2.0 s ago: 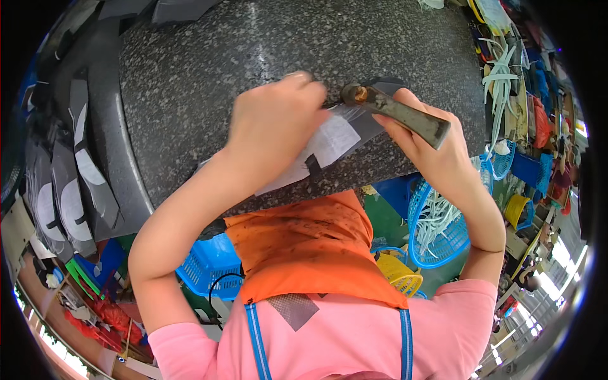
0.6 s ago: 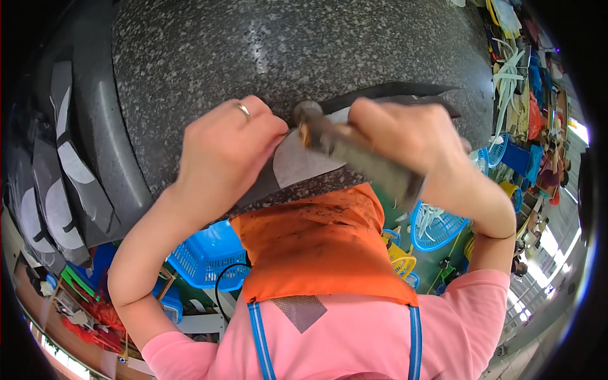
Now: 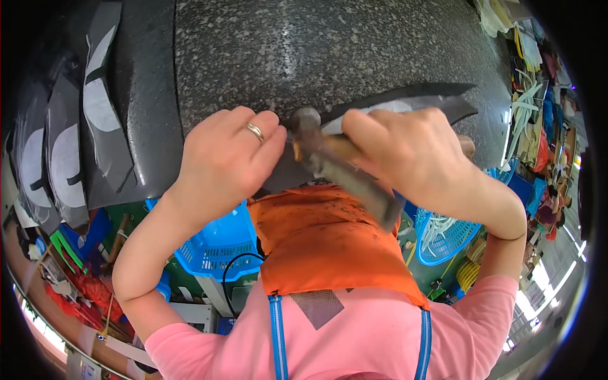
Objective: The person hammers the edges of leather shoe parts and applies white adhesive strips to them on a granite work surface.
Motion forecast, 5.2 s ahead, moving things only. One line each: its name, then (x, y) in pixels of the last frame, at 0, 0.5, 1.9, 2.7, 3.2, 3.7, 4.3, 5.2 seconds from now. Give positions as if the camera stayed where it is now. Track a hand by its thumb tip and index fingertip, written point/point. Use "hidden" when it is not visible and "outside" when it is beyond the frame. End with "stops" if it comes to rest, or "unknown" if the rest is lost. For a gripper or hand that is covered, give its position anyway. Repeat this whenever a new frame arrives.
hammer with wooden handle: (342, 160) (313, 148) (488, 105) (467, 129) (438, 137) (416, 138) (457, 119) (456, 121)
grey leather shoe part with white patch: (347, 131) (340, 143) hidden hidden hidden hidden hidden hidden
grey leather shoe part with white patch: (98, 85) (98, 85) (98, 85) (333, 164) (347, 139) (354, 167) (400, 134) (412, 127)
left hand: (260, 146)/(271, 135) (242, 151)/(243, 141) unknown
right hand: (346, 154)/(363, 136) (314, 149)/(339, 131) (474, 102)/(472, 92) (461, 131)/(472, 114) (440, 138)/(450, 130) (420, 139)/(431, 131) (449, 120)/(454, 114) (446, 125)/(450, 112)

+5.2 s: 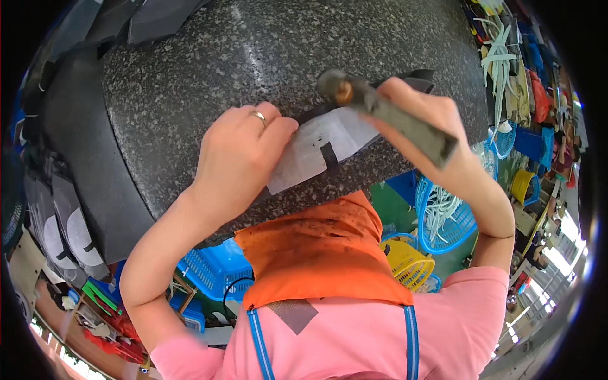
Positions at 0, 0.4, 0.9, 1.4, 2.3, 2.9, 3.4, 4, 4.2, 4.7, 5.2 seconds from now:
hammer with wooden handle: (389, 114) (342, 140) (288, 182) (255, 198) (374, 68) (455, 94) (400, 70) (381, 71) (397, 115) (390, 119) (352, 143)
grey leather shoe part with white patch: (323, 147) (303, 153) (263, 163) (235, 180) (272, 172) hidden hidden hidden hidden hidden hidden
grey leather shoe part with white patch: (53, 239) (53, 239) (53, 239) (53, 239) (53, 239) (53, 239) (62, 233) (134, 287) (255, 203) (274, 183) (280, 186)
left hand: (279, 135)/(288, 126) (255, 149)/(261, 141) (222, 178)/(226, 169) (196, 192)/(195, 184) (282, 192)/(275, 131) (75, 105)/(32, 108) (56, 215)/(45, 219) (128, 237)/(120, 217) (292, 160)/(284, 152) (301, 140)/(314, 122) (287, 159)/(296, 149)
right hand: (378, 124)/(380, 105) (332, 143)/(353, 129) (292, 171)/(302, 152) (262, 183)/(269, 168) (343, 82)/(354, 35) (426, 86)/(419, 69) (372, 71)/(373, 59) (358, 83)/(362, 71) (373, 131)/(375, 108) (392, 140)/(402, 124) (360, 140)/(373, 126)

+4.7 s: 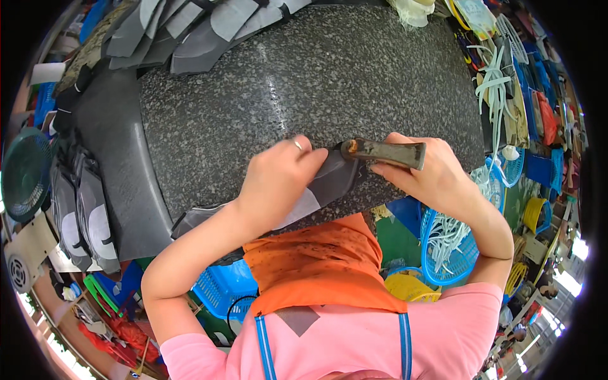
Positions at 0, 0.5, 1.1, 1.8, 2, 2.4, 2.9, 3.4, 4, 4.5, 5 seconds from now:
hammer with wooden handle: (382, 152) (349, 173) (385, 150) (381, 144) (376, 147) (350, 169) (320, 188) (286, 220) (260, 216) (350, 30) (370, 30)
grey leather shoe part with white patch: (280, 204) (285, 207) (309, 187) (318, 180) (314, 180) (312, 183) (300, 192) (283, 198) (282, 206) (295, 182) (273, 170)
left hand: (306, 169)/(318, 154) (293, 185)/(301, 177) (313, 153)/(306, 147) (296, 169)/(304, 159) (284, 172)/(290, 161) (272, 189)/(274, 179) (255, 202)/(255, 197) (229, 219)/(232, 210) (228, 227)/(224, 218) (290, 225)/(272, 187) (284, 214)/(278, 184)
right hand: (383, 170)/(393, 156) (356, 171)/(367, 158) (380, 155)/(391, 145) (370, 156)/(379, 141) (364, 161)/(372, 148) (334, 179)/(348, 167) (310, 197)/(323, 179) (284, 211)/(297, 196) (251, 221)/(273, 200) (339, 36)/(337, 16) (473, 44)/(474, 38)

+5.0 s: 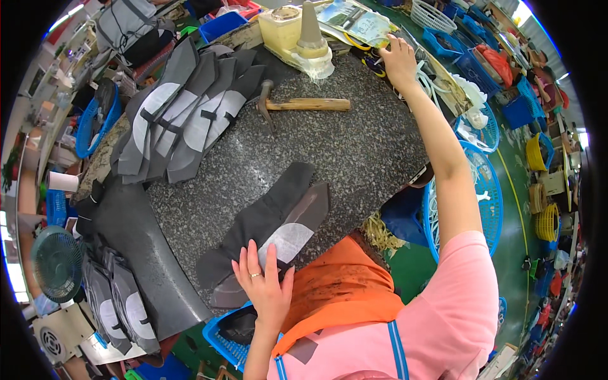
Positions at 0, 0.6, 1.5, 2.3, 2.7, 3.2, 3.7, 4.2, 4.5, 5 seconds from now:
grey leather shoe part with white patch: (266, 237) (270, 251) (270, 251) (270, 251) (270, 251) (271, 252) (289, 272) (286, 275) (284, 270) (295, 265)
white adhesive strip: hidden (308, 222) (267, 273) (290, 248) (295, 246) (254, 279) (283, 257) (320, 225) hidden hidden
left hand: (287, 270)/(271, 246) (306, 253)/(290, 227) (248, 287)/(241, 285) (307, 275)/(293, 257) (313, 268)/(296, 241) (301, 281)/(291, 271) (268, 299)/(246, 289) (247, 316)/(225, 291) (287, 285)/(277, 265) (306, 276)/(307, 259)
right hand: (383, 56)/(381, 49) (319, 220)/(313, 213) (285, 268)/(295, 258) (312, 226)/(316, 221) (315, 213)/(328, 196) (272, 246)/(257, 223) (294, 292)/(279, 287) (296, 296)/(284, 285) (324, 259)/(303, 252) (340, 240)/(334, 223)

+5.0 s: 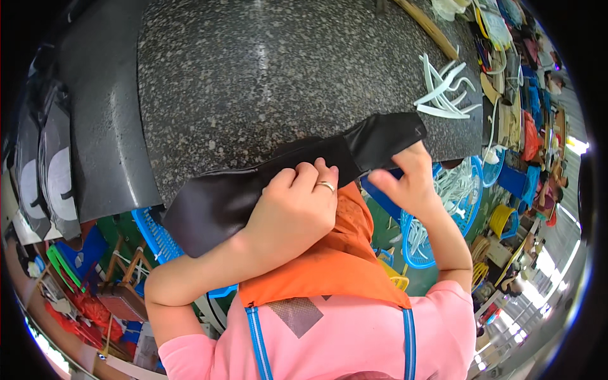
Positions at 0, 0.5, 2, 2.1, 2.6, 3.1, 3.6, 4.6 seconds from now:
grey leather shoe part with white patch: hidden hidden hidden hidden hidden hidden (251, 19) (239, 41)
grey leather shoe part with white patch: hidden hidden hidden hidden hidden hidden (272, 71) (289, 146)
grey leather shoe part with white patch: (299, 171) (310, 149) (296, 162) (287, 160) (82, 135) (86, 135) stops
bunch of white adhesive strips: (444, 90) (444, 90) (444, 90) (444, 90) (456, 82) (451, 77) stops
white adhesive strip: hidden hidden hidden hidden hidden (505, 79) (445, 106) (270, 157)
left hand: (313, 192)/(324, 172) (325, 183)/(338, 161) (289, 197)/(296, 187) (277, 199)/(284, 187) (72, 155)/(54, 119) unknown
right hand: (368, 170)/(371, 149) (391, 140)/(398, 118) (327, 193)/(317, 180) (321, 194)/(314, 184) (404, 108)/(399, 93) (513, 86)/(516, 75) (447, 115)/(445, 111) (314, 164)/(322, 156)

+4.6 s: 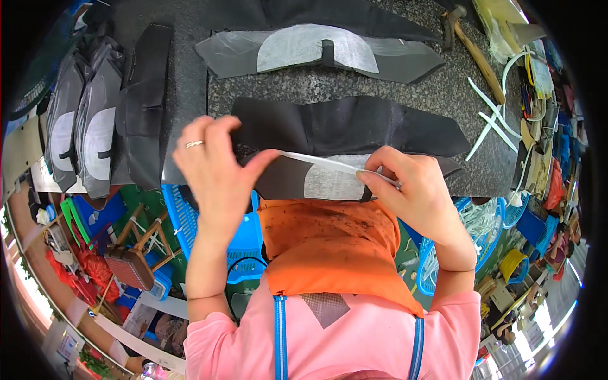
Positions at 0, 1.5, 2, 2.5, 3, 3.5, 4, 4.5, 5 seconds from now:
grey leather shoe part with white patch: (347, 157) (349, 149) (333, 180) (321, 179) (352, 174) (358, 167) (351, 169) (355, 167) (357, 171)
white adhesive strip: (328, 163) (361, 156) (403, 159) (445, 164) (438, 136) hidden hidden hidden hidden
left hand: (266, 157)/(252, 133) (351, 190)/(352, 178) (288, 193)/(294, 170) (241, 189)/(249, 147) (358, 188)/(375, 169) (367, 194)/(381, 181) (355, 205)/(377, 183) (345, 204)/(356, 187) (347, 193)/(350, 185)
right hand: (367, 178)/(375, 172) (424, 132)/(444, 113) (339, 213)/(326, 190) (339, 211)/(335, 194) (419, 186)/(411, 157) (420, 167)/(428, 153) (407, 198)/(423, 162) (371, 190)/(371, 181) (378, 206)/(371, 193)

